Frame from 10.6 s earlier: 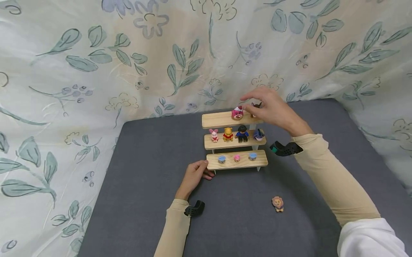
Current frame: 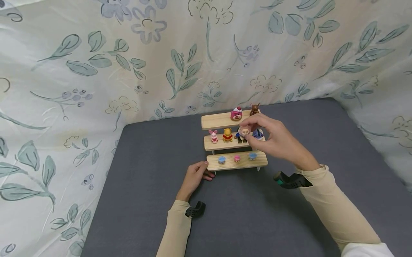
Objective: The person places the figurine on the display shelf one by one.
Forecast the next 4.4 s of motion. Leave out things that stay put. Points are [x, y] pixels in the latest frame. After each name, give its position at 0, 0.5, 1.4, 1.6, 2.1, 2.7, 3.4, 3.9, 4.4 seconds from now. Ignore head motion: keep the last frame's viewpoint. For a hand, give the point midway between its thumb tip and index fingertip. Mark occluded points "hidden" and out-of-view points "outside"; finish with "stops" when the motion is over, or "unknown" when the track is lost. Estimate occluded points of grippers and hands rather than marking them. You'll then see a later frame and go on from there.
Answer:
small tan lion figurine: [245, 132] [237, 120] [221, 107] [218, 107] [215, 111] [216, 117] stops
right hand: [245, 132] [239, 120] [221, 107] [218, 106] [215, 111] [216, 116] [214, 115] [213, 116] [216, 113]

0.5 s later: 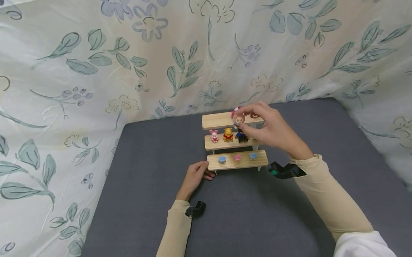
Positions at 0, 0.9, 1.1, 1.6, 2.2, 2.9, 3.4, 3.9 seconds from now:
small tan lion figurine: [238, 120] [222, 106] [219, 106] [216, 111] [217, 117] stops
right hand: [240, 120] [222, 106] [219, 105] [216, 110] [216, 115] [214, 114] [214, 115] [217, 112]

